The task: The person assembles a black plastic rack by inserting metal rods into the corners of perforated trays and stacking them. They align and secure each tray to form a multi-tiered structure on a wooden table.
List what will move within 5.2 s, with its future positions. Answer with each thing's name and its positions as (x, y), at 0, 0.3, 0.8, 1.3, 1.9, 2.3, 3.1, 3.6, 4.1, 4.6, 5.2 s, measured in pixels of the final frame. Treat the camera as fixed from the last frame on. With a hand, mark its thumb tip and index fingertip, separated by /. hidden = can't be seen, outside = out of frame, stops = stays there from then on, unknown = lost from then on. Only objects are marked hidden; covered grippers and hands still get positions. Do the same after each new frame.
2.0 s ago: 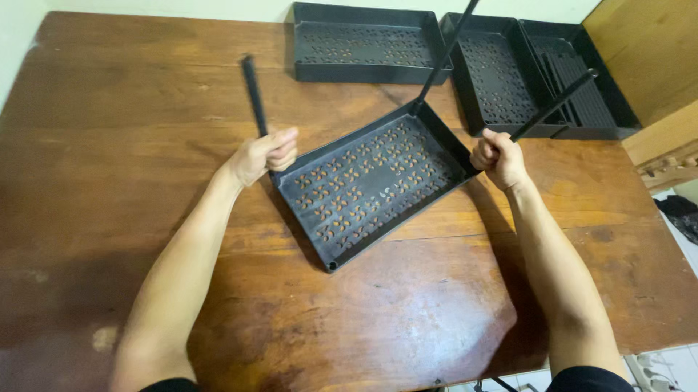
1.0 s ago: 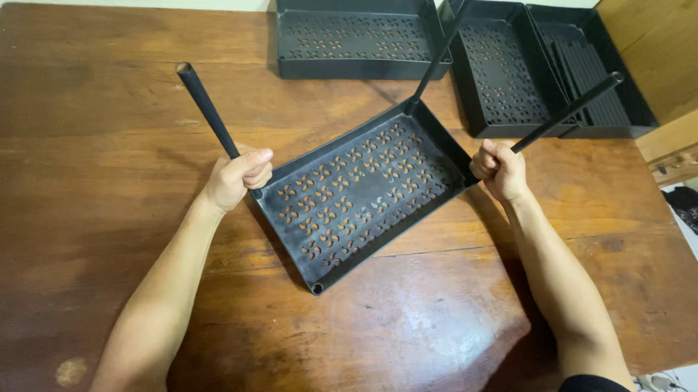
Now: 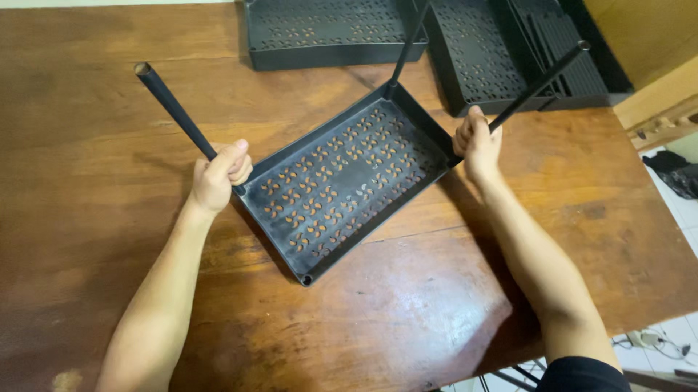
black perforated tray: (345, 182) (339, 173) (336, 186) (329, 180) (350, 158) (357, 150) (350, 154) (351, 155) (356, 142) (355, 126) (345, 118)
black metal rod: (189, 128) (180, 83) (194, 93) (208, 114) (233, 72) (240, 28) stops
black metal rod: (523, 100) (524, 125) (510, 155) (509, 156) (534, 138) (509, 88) stops
black metal rod: (409, 46) (409, 46) (409, 46) (409, 46) (409, 46) (409, 46) (488, 16) (439, 7) stops
black metal rod: hidden hidden hidden hidden hidden hidden hidden hidden hidden (585, 35) (478, 80)
left hand: (239, 144)/(222, 173) (218, 95)/(224, 132) (224, 103)/(227, 138) (235, 121)/(233, 139) (245, 87)/(224, 82) (370, 183)/(358, 171) (383, 207)/(378, 186) (385, 207)/(378, 188) (390, 188)/(372, 174) (377, 174)/(382, 157) (372, 200)/(362, 176)
right hand: (478, 108)/(478, 137) (478, 127)/(471, 155) (451, 158)/(460, 183) (456, 159)/(449, 177) (534, 159)/(463, 158) (453, 67)/(466, 37) (445, 48)/(442, 75) (542, 43)/(542, 44) (542, 95)/(548, 91) (571, 71)/(566, 62) (413, 170)/(408, 157)

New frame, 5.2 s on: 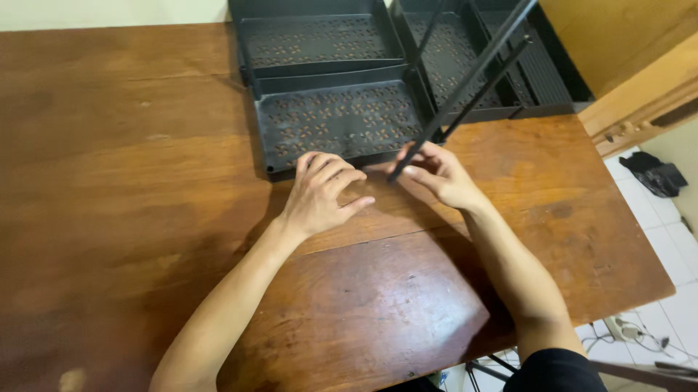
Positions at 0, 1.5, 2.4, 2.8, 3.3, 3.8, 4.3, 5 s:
black metal rod: (485, 89) (485, 89) (485, 89) (485, 89) (485, 89) (485, 89) (489, 105) (494, 109)
black metal rod: (464, 87) (276, 103) (267, 116) (246, 124) (261, 115) (261, 115) (252, 128) (256, 120)
left hand: (369, 199)/(359, 176) (284, 180)/(282, 155) (284, 182)/(280, 163) (267, 168)/(270, 152) (282, 174)/(273, 154) (231, 111)/(286, 144) (226, 111)/(247, 149) (255, 113)/(272, 137)
right hand: (407, 171)/(402, 159) (286, 103)/(275, 101) (257, 110)/(276, 133) (237, 114)/(247, 133) (323, 126)/(322, 112) (519, 101)/(467, 105) (514, 104)/(477, 141) (509, 115)/(474, 136)

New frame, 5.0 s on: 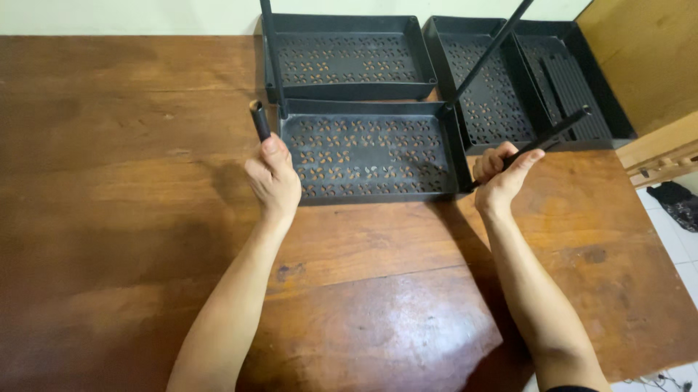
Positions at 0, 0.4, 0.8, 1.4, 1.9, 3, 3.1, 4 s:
black metal rod: (531, 147) (529, 153) (532, 152) (534, 139) (524, 141) (526, 135) (526, 134) (522, 118)
black metal rod: (269, 147) (266, 151) (264, 146) (269, 133) (268, 143) (269, 138) (270, 132) (265, 131)
left hand: (269, 141)/(285, 163) (210, 108)/(268, 133) (245, 98)/(269, 124) (247, 116)/(280, 136) (248, 262)/(237, 210) (280, 156)/(298, 151) (287, 154)/(291, 180) (273, 139)/(285, 161)
right hand: (547, 153)/(503, 168) (619, 133)/(541, 143) (607, 113)/(562, 132) (544, 119)/(523, 140) (487, 238)/(493, 198) (486, 147)/(477, 163) (489, 140)/(485, 171) (496, 121)/(483, 148)

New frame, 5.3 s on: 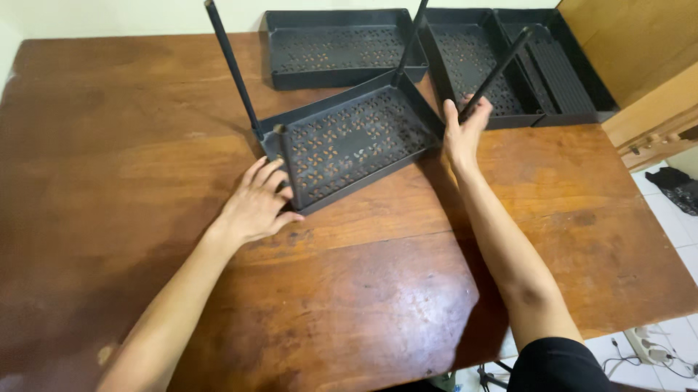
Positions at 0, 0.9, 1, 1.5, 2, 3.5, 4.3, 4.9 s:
black perforated tray: (351, 142) (372, 178) (367, 182) (363, 175) (343, 181) (342, 178) (317, 199) (311, 179)
black metal rod: (234, 69) (234, 69) (234, 69) (234, 69) (234, 69) (234, 69) (412, 217) (331, 241)
black metal rod: (489, 79) (482, 155) stops
black metal rod: (290, 169) (411, 201) (408, 201) (405, 215) (422, 192) (487, 147) (470, 127) (446, 157)
left hand: (303, 219)/(291, 191) (367, 262)/(360, 245) (369, 262)/(358, 246) (365, 259)/(362, 245) (377, 264)/(367, 244) (372, 273)/(361, 255) (426, 267)/(423, 259) (347, 240)/(332, 272)
right hand: (454, 100)/(470, 98) (382, 221)/(379, 245) (377, 221)/(381, 245) (382, 219)/(381, 247) (392, 204)/(392, 229) (456, 158)/(454, 168) (443, 149)/(437, 151) (416, 163)/(420, 188)

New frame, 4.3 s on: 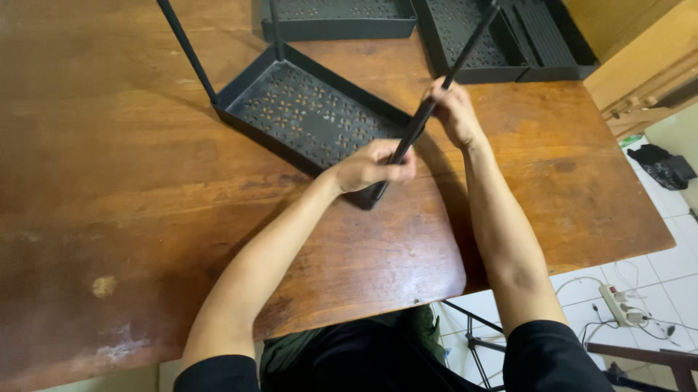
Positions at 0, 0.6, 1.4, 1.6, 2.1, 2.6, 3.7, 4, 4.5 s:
black perforated tray: (316, 122) (311, 113) (305, 118) (280, 128) (259, 120) (327, 88) (323, 68) (270, 42) outside
black metal rod: (404, 147) (331, 144) (280, 157) (158, 143) outside stops
black metal rod: (275, 24) (275, 24) (275, 24) (275, 24) (363, 8) (448, 46) (469, 53) (415, 59) (380, 127)
black metal rod: (458, 68) (437, 101) (416, 110) (317, 179) (207, 189) (232, 76) (249, 33) outside outside
left hand: (414, 181)/(412, 180) (344, 168)/(331, 199) (300, 181)/(301, 194) (191, 166)/(199, 171) (191, 198)/(234, 207) (252, 81)/(248, 110) (257, 83)/(231, 62) (257, 34)/outside (368, 46)/outside
right hand: (434, 90)/(428, 95) (409, 109)/(413, 133) (398, 136)/(394, 133) (398, 105)/(395, 102) (361, 60)/(355, 62) (426, 93)/(440, 110) (433, 67)/(432, 86) (388, 63)/(380, 84) (400, 84)/(409, 86)

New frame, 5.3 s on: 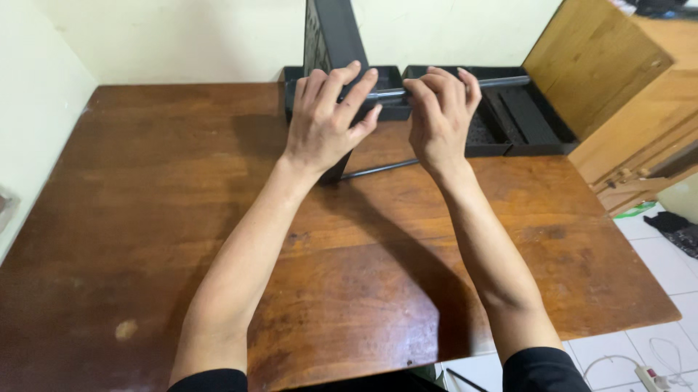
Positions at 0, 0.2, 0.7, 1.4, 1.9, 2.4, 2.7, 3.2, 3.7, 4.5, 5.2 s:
black perforated tray: (333, 87) (335, 75) (335, 113) (327, 95) (325, 90) (327, 83) (326, 88) (331, 83) (327, 90) (311, 145) (326, 142)
black metal rod: outside outside outside outside outside outside outside outside outside outside (379, 194)
black metal rod: (449, 88) (447, 69) (444, 80) (435, 68) (429, 64) (428, 64) (427, 58) (430, 64) (415, 159) (373, 242) (373, 242)
left hand: (375, 109)/(374, 75) (372, 93)/(369, 57) (366, 89)/(360, 63) (338, 36)/(344, 31) (330, 29)/(335, 33) (331, 23)/(337, 28) (338, 27)/(342, 33) (338, 27)/(342, 28) (321, 130)/(325, 127) (299, 171)/(304, 157) (317, 173)/(328, 173)
right hand: (413, 95)/(409, 83) (415, 82)/(415, 66) (396, 85)/(385, 61) (362, 65)/(375, 55) (361, 63)/(365, 53) (368, 62)/(372, 43) (355, 56)/(375, 68) (358, 59)/(378, 70) (341, 158)/(367, 153) (355, 244)/(341, 225) (356, 198)/(373, 206)

